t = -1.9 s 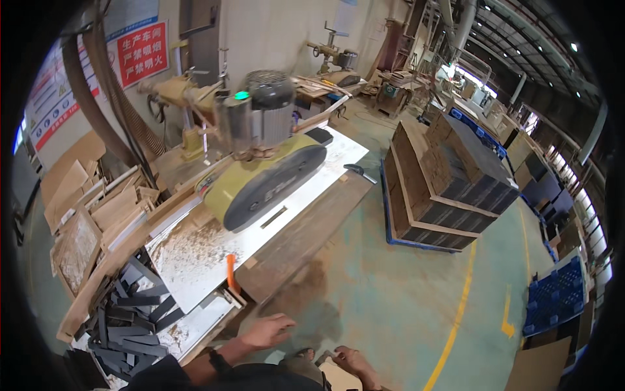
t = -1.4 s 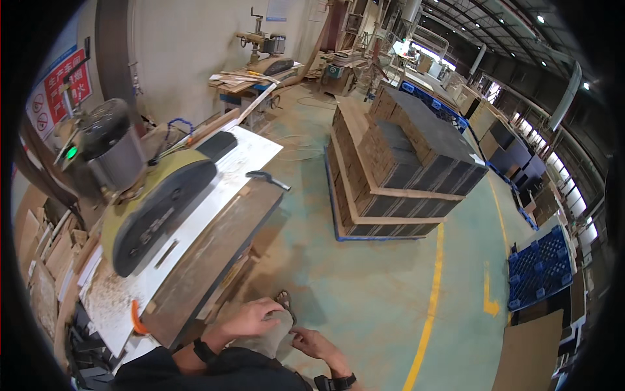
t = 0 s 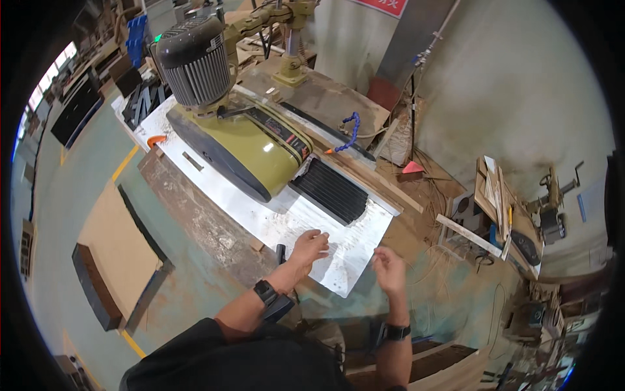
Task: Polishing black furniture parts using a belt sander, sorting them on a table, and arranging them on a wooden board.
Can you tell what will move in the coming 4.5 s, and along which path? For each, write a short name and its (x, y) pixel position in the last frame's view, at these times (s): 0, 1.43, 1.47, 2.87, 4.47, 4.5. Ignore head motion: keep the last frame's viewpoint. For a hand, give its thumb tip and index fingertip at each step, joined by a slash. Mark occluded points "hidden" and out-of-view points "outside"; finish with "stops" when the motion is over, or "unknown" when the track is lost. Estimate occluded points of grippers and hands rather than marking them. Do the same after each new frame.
left hand: (328, 235)/(324, 233) (327, 205)/(306, 207) (327, 205)/(306, 207) (334, 199)/(314, 200) (339, 197)/(315, 194) (339, 196)/(314, 193)
right hand: (376, 256)/(375, 249) (343, 176)/(343, 176) (339, 173)/(340, 173) (366, 192)/(367, 188) (342, 171)/(345, 170) (347, 174)/(350, 173)

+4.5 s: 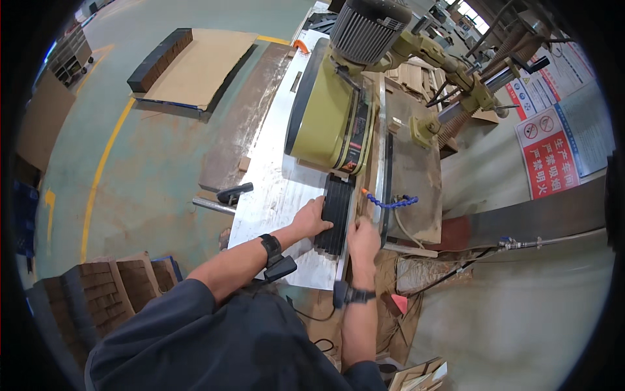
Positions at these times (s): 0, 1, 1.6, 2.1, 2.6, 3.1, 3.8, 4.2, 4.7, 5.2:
left hand: (330, 228)/(322, 203) (333, 227)/(327, 201) (337, 228)/(330, 202) (338, 230)/(333, 205) (339, 228)/(332, 203) (337, 227)/(334, 204) (344, 229)/(340, 200) (344, 227)/(342, 201) (339, 225)/(336, 201) (341, 228)/(340, 205)
right hand: (354, 224)/(357, 227) (352, 227)/(357, 228) (349, 239)/(353, 240) (344, 252)/(347, 249) (348, 246)/(348, 241) (349, 211)/(353, 216) (347, 250)/(350, 245) (348, 251)/(352, 247) (353, 224)/(356, 224) (346, 249)/(351, 249)

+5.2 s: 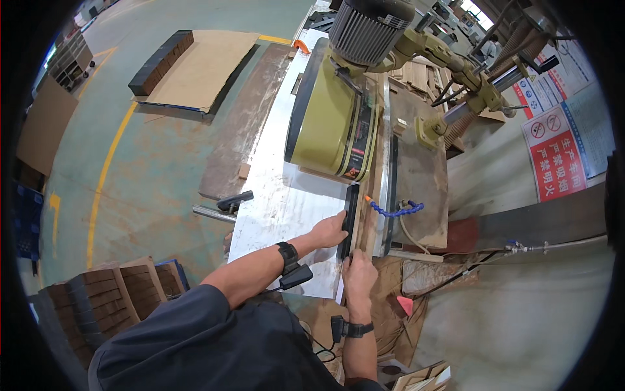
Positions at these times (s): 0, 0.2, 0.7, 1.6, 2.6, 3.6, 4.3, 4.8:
left hand: (345, 234)/(343, 211) (345, 233)/(343, 209) (345, 234)/(345, 218) (198, 211)/(212, 204) unknown
right hand: (349, 257)/(354, 257) (355, 227)/(360, 233) (346, 261)/(351, 260) (235, 301)/(245, 294) (187, 80)/(195, 78) (274, 7)/(279, 11) (335, 22)/(342, 22) (334, 12)/(340, 16)

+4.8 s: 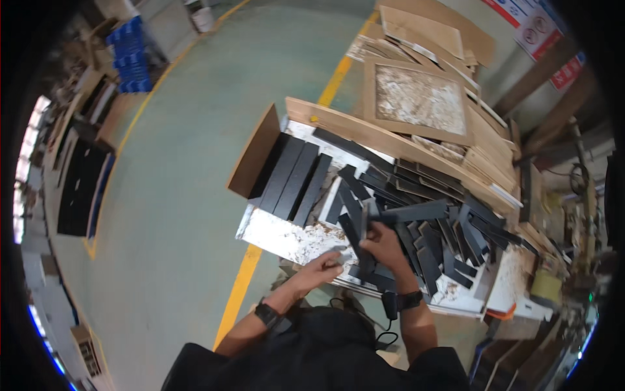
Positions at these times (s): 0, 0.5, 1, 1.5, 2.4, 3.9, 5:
flat black strip: (366, 235) (332, 238) (342, 246) (344, 236) (339, 244) (315, 255) (337, 222)
flat black strip: hidden (357, 220) (362, 237) (360, 251) (340, 250) (321, 259) (338, 223)
left hand: (341, 271)/(340, 263) (335, 266)/(332, 262) (337, 259)/(333, 253) (336, 253)/(337, 246) (337, 258)/(336, 252) (319, 275)/(319, 268) (313, 254)/(300, 234)
right hand: (368, 239)/(372, 224) (360, 260)/(370, 248) (375, 260)/(379, 251) (365, 263)/(352, 262) (338, 265)/(345, 266) (332, 216)/(348, 204) (340, 219)/(347, 204)

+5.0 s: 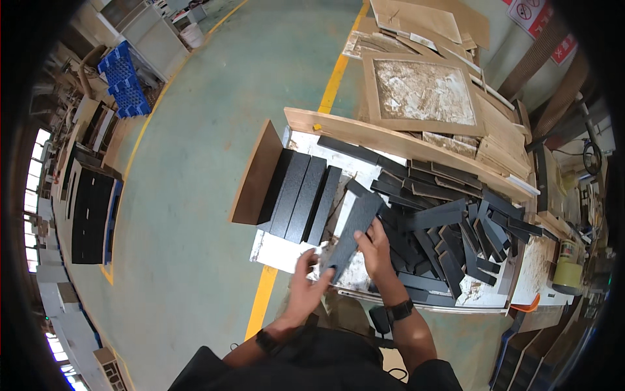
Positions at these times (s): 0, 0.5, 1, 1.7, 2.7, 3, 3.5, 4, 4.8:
flat black strip: (353, 238) (327, 200) (329, 204) hidden hidden hidden hidden hidden hidden
flat black strip: (354, 238) (328, 201) hidden hidden hidden hidden hidden hidden hidden
stack of black strips: (301, 198) (301, 198) (301, 198) (307, 201) (307, 206) (305, 207) (303, 203) (305, 210) (307, 218)
left hand: (331, 273)/(315, 253) (302, 266)/(300, 260) (323, 257)/(323, 251) (322, 259)/(325, 249) (318, 267)/(325, 262) (329, 281)/(332, 271) (322, 267)/(329, 262) (315, 257)/(314, 248) (309, 252)/(303, 244)
right hand: (356, 234)/(362, 216) (327, 197)/(344, 184) (352, 165)/(355, 156) (351, 159)/(333, 161) (357, 182)/(351, 175) (347, 157)/(341, 163) (341, 170)/(331, 174) (321, 154)/(310, 162) (306, 165)/(299, 168)

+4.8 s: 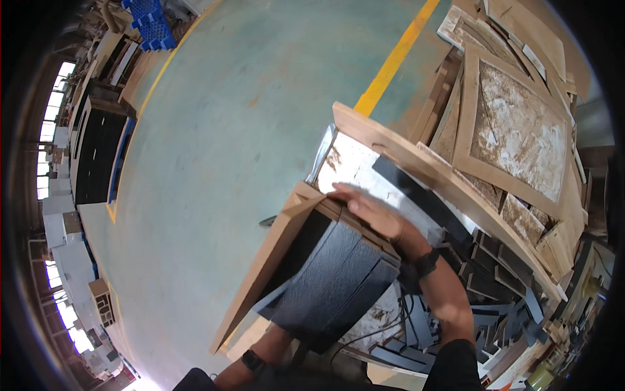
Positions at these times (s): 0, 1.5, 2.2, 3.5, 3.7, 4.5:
stack of black strips: (328, 279) (324, 281) (330, 283) (371, 252) (370, 250) (354, 251)
left hand: (319, 296)/(316, 279) (275, 279)/(273, 266) (274, 278)/(278, 267) (300, 270)/(300, 257) (297, 269)/(295, 256) (290, 273)/(294, 256)
right hand: (347, 202)/(335, 191) (390, 220)/(367, 214) (404, 283)/(394, 264) (374, 273)/(374, 258) (373, 276)/(372, 259) (369, 288)/(364, 271)

